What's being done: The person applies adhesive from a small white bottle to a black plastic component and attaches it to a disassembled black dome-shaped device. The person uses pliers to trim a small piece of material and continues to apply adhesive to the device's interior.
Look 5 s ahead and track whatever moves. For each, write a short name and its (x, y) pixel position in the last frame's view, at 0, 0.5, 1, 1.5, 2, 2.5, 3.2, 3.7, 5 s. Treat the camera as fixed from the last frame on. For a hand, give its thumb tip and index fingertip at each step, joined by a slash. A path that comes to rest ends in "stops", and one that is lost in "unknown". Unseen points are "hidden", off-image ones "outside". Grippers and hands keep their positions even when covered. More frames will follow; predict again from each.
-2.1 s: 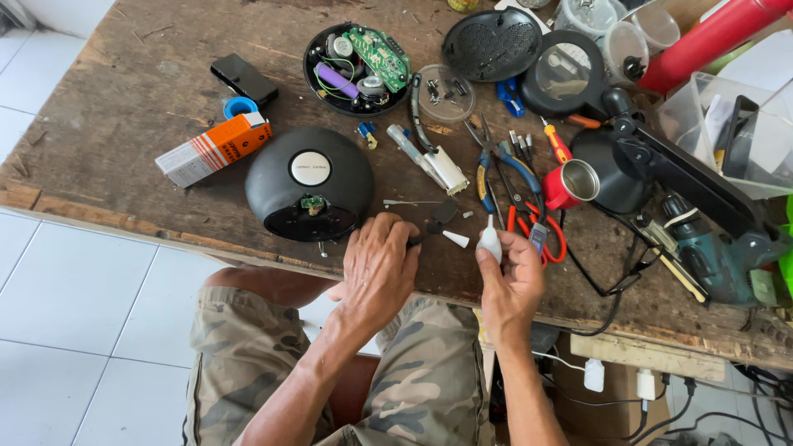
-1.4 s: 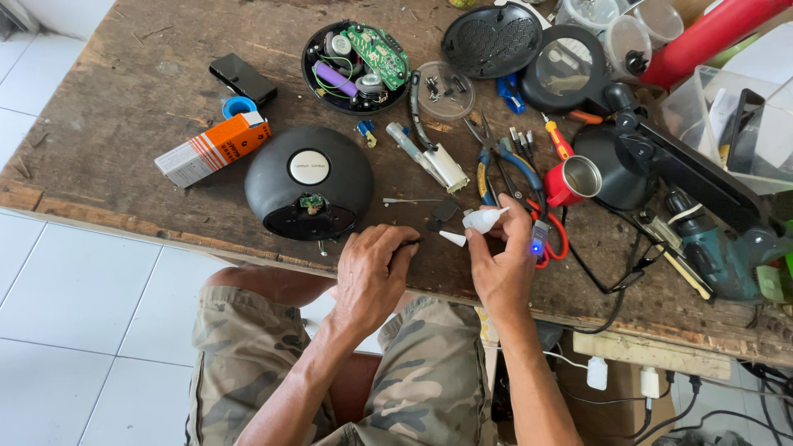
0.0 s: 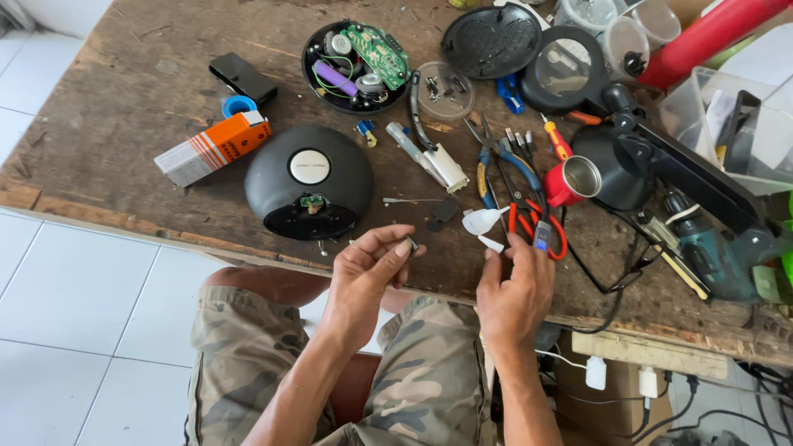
small white glue bottle: (481, 222) (481, 219) (478, 256) (472, 272) (471, 272) (471, 277) (474, 279) (475, 279) (474, 286)
small black plastic piece: (411, 244) (412, 250) (412, 255) (416, 260) (418, 260) (416, 258) (417, 262) stops
left hand: (408, 247)/(411, 229) (403, 249)/(406, 243) (404, 255)/(412, 244) (408, 260)/(410, 255) (411, 259)/(415, 256) (409, 257)/(414, 256) (408, 260)/(413, 254) (412, 264)/(421, 258) (413, 260)/(422, 258)
right hand: (493, 249)/(508, 238) (471, 223)/(487, 211) (472, 267)/(481, 239) (473, 279)/(474, 261) (478, 277)/(473, 261) (477, 283)/(473, 264) (482, 284)/(478, 267) (484, 285)/(480, 267) (486, 293)/(480, 273)

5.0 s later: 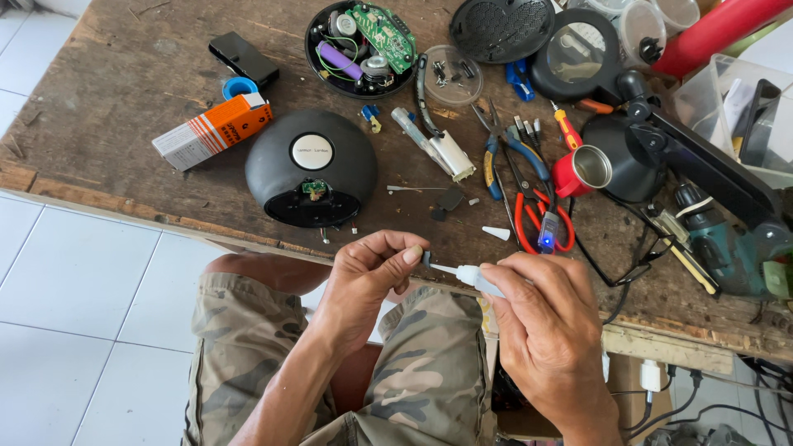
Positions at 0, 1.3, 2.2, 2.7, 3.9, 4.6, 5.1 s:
small white glue bottle: (480, 279) (492, 277) (491, 271) (486, 267) (478, 271) (479, 282) (477, 254)
small black plastic piece: (426, 258) (427, 253) (424, 258) (433, 277) (435, 273) (431, 279) (356, 243)
left hand: (418, 252)/(426, 250) (418, 254)/(410, 256) (414, 259)/(423, 248) (426, 276)/(433, 247) (426, 284)/(418, 237) (426, 287)/(414, 241) (349, 249)/(326, 216)
right hand: (492, 286)/(487, 266) (484, 290)/(494, 268) (483, 285)/(495, 259) (462, 277)/(468, 258) (442, 278)/(460, 263) (442, 286)/(461, 275) (441, 254)/(455, 244)

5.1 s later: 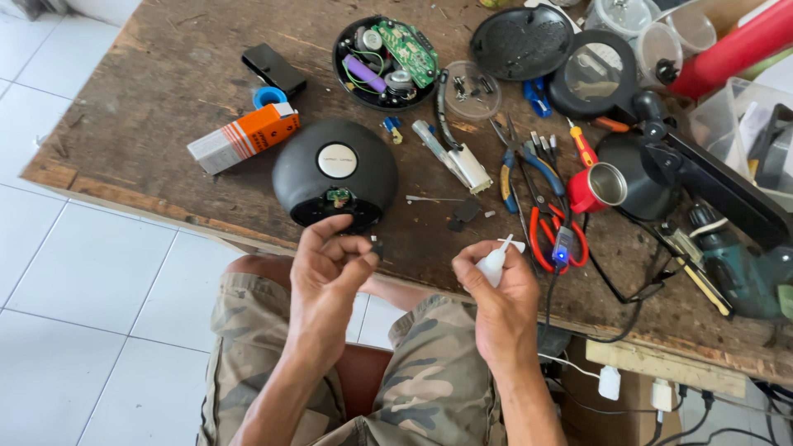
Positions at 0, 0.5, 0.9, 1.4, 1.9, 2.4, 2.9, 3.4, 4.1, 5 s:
small white glue bottle: (493, 264) (482, 206) (468, 213) (421, 226) (438, 241) (460, 249) (444, 245) (443, 249) (444, 251) (451, 245)
small black plastic piece: (377, 249) (342, 224) (345, 222) (369, 238) (382, 244) (374, 241) (383, 243) (385, 245) (389, 245) (393, 245)
left hand: (370, 255)/(349, 221) (333, 229)/(306, 199) (338, 232)/(307, 193) (370, 249)/(342, 195) (382, 253)/(350, 205) (368, 253)/(356, 208) (375, 253)/(367, 207) stops
right hand: (458, 263)/(472, 254) (460, 201)/(465, 187) (446, 214)/(444, 199) (382, 236)/(392, 222) (398, 250)/(412, 236) (438, 253)/(446, 226) (448, 257)/(447, 225) (460, 255)/(446, 231) (466, 259)/(448, 233) (475, 249)/(458, 227)

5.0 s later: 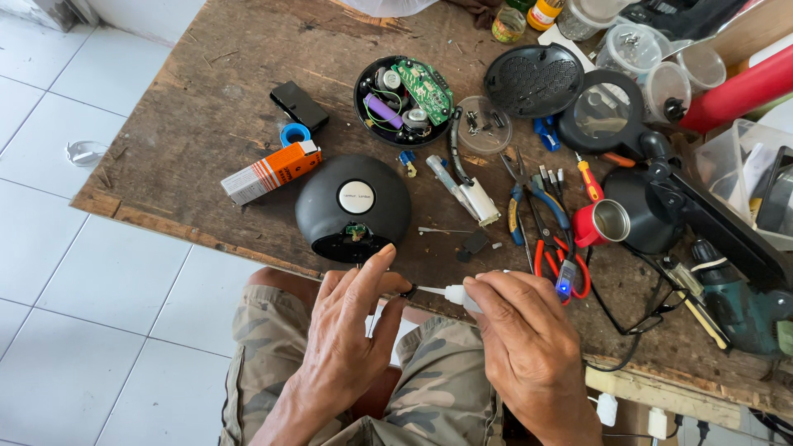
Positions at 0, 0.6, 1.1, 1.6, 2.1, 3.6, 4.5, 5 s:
small white glue bottle: (461, 296) (478, 302) (475, 305) (472, 306) (470, 308) (468, 307) (480, 291) (451, 207)
small black plastic piece: (408, 291) (404, 297) (405, 294) (410, 293) (416, 296) (415, 293) (415, 293) (381, 280)
left hand: (396, 296)/(388, 253) (405, 304)/(359, 229) (398, 300)/(347, 228) (399, 301)/(356, 233) (404, 300)/(375, 254) (399, 293)/(391, 259) (400, 298)/(377, 251) (377, 289)/(313, 227)
right hand: (483, 300)/(468, 282) (489, 311)/(484, 284) (489, 313)/(482, 294) (487, 314)/(478, 294) (489, 313)/(477, 294) (490, 312)/(475, 293) (483, 305)/(487, 277) (448, 216)/(453, 205)

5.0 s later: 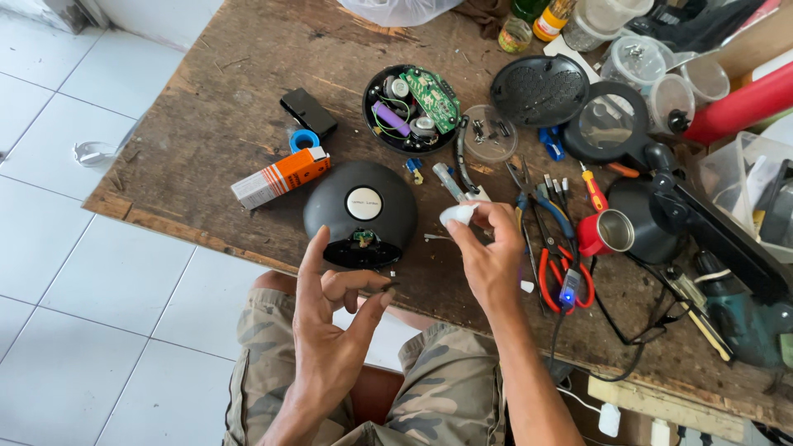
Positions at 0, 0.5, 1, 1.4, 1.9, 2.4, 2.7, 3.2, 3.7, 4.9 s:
small white glue bottle: (458, 214) (436, 197) stops
small black plastic piece: (389, 286) (369, 274) (367, 266) (372, 268) (358, 253) (360, 262) (357, 258) (357, 248) (354, 232) (352, 232)
left hand: (385, 295)/(323, 233) (367, 281)/(313, 238) (360, 271)/(317, 238) (364, 277)/(313, 240) (338, 266)/(285, 223) (346, 268)/(323, 224) (350, 265)/(321, 227) (350, 261)/(316, 225) (342, 244)/(339, 222) (339, 244)/(351, 235)
right hand: (455, 223)/(460, 213) (432, 209)/(441, 200) (455, 241)/(456, 232) (380, 275)/(377, 273) (376, 257)/(377, 256) (363, 268)/(365, 264) (354, 268)/(354, 260) (363, 261)/(363, 251) (360, 238)/(357, 234) (363, 233)/(357, 238)

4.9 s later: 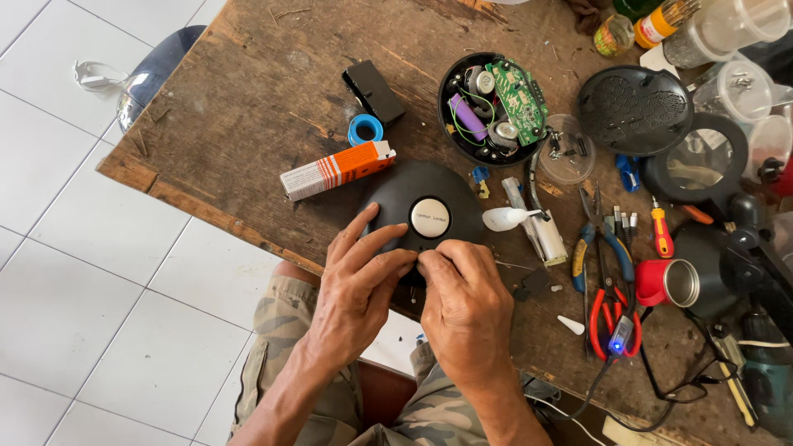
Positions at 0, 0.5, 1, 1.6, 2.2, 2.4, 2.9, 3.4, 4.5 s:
left hand: (399, 264)/(414, 256) (396, 264)/(401, 253) (401, 264)/(411, 252) (402, 265)/(409, 251) (402, 264)/(410, 252) (408, 263)/(412, 253) (412, 254)/(412, 258) stops
right hand: (432, 259)/(424, 264) (432, 260)/(423, 256) (433, 263)/(431, 253) (430, 261)/(427, 253) (430, 258)/(423, 254) (427, 257)/(424, 253) (428, 258)/(424, 258) (422, 290)/(424, 251) (438, 257)/(431, 253)

